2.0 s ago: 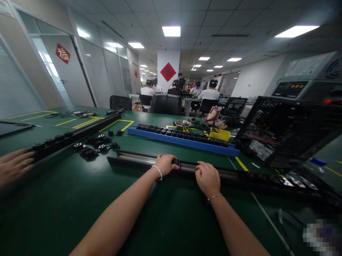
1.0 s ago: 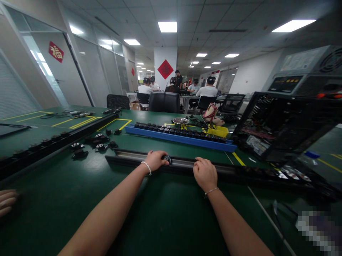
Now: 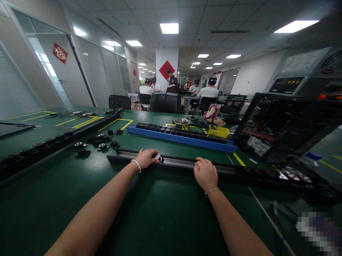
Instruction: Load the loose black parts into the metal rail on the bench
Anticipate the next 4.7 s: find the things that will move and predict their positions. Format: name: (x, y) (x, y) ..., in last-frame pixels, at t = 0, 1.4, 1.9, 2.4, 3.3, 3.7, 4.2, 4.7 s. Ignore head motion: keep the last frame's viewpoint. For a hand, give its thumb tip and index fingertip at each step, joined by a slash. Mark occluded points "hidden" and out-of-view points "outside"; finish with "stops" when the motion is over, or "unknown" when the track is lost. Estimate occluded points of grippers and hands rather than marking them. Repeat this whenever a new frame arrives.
black socket module: (159, 158) (142, 156) (133, 154) (130, 154) (121, 153) (113, 151) (94, 157) (93, 158)
left hand: (158, 161)/(160, 154) (138, 158)/(141, 152) (129, 156)/(132, 151) (126, 156)/(130, 150) (117, 153)/(119, 147) (109, 152)/(112, 148) (93, 158)/(95, 154) (98, 149)/(92, 143)

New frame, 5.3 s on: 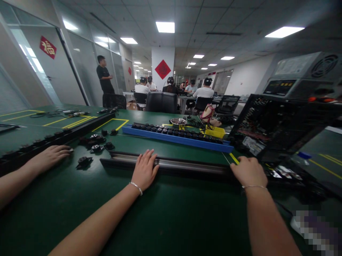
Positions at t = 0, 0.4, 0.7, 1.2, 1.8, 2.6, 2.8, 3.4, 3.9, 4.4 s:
black socket module: hidden hidden hidden (236, 168) (222, 166) (204, 165) (199, 165) (191, 164) (186, 163) (175, 162)
left hand: (157, 166)/(158, 154) (160, 170)/(161, 160) (160, 170)/(161, 161) (160, 169)/(159, 161) (158, 169)/(159, 161) (159, 170)/(160, 162) (170, 173)/(171, 161) (192, 172)/(188, 160) (190, 169)/(186, 161) (178, 167)/(175, 159)

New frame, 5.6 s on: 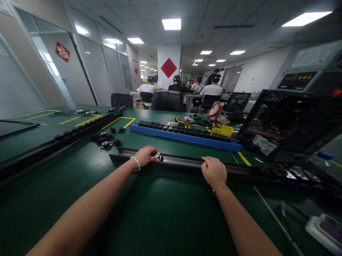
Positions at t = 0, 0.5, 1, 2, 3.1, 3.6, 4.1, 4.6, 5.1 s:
black socket module: (158, 156) (153, 156) (147, 154) (131, 153) (117, 151) (100, 146) (99, 152) stops
left hand: (158, 160)/(158, 153) (151, 159)/(152, 152) (144, 158)/(146, 152) (128, 154)/(130, 149) (115, 151)/(116, 147) (99, 149)/(100, 144) (100, 153)/(98, 149) (107, 143)/(100, 136) (161, 160)/(160, 152)
right hand: (206, 163)/(202, 158) (206, 162)/(202, 158) (206, 163)/(202, 158) (206, 162)/(202, 158) (206, 162)/(202, 158) (206, 163)/(202, 159) (206, 162)/(202, 158) (205, 162)/(202, 158) (255, 167)/(266, 166)

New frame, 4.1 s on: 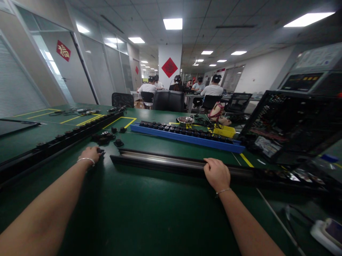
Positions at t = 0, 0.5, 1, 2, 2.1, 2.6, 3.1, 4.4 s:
black socket module: hidden hidden hidden hidden hidden hidden (238, 168) (218, 165)
left hand: (101, 153)/(99, 149) (108, 143)/(101, 136) (162, 161)/(162, 153) (165, 163)/(165, 155) stops
right hand: (209, 164)/(204, 160) (207, 164)/(204, 160) (259, 169)/(270, 169) (250, 167)/(256, 169) (249, 167)/(254, 169) (239, 166)/(244, 168) (233, 166)/(239, 168) (214, 165)/(219, 169)

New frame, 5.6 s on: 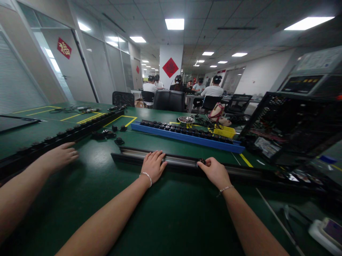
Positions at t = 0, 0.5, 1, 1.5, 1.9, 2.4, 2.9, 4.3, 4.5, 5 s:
black socket module: (202, 163) (198, 162) (197, 162) (196, 162) (192, 161) (188, 160) (184, 159) (173, 158) (170, 158) (163, 157)
left hand: (166, 162)/(166, 154) (175, 165)/(173, 155) (196, 166)/(193, 157) (199, 165)/(195, 159) (195, 166)/(193, 158) (191, 165)/(189, 157) (187, 164)/(186, 157) (172, 161)/(173, 154) (169, 161)/(170, 154) (161, 160)/(163, 153)
right hand: (199, 162)/(205, 165) (197, 162)/(202, 166) (197, 163)/(202, 165) (203, 162)/(201, 163) (206, 163)/(204, 159) stops

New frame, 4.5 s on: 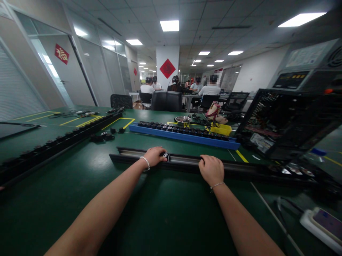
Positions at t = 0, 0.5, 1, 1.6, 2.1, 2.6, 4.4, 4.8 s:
black socket module: (167, 156) (160, 156) (152, 154) (143, 154) (132, 152) (122, 152) (105, 150) (102, 150)
left hand: (166, 160)/(167, 153) (158, 159)/(160, 152) (150, 158)/(153, 151) (140, 156)/(143, 150) (127, 154)/(131, 149) (117, 152)/(121, 148) (107, 143)/(103, 137) (146, 151)/(146, 143)

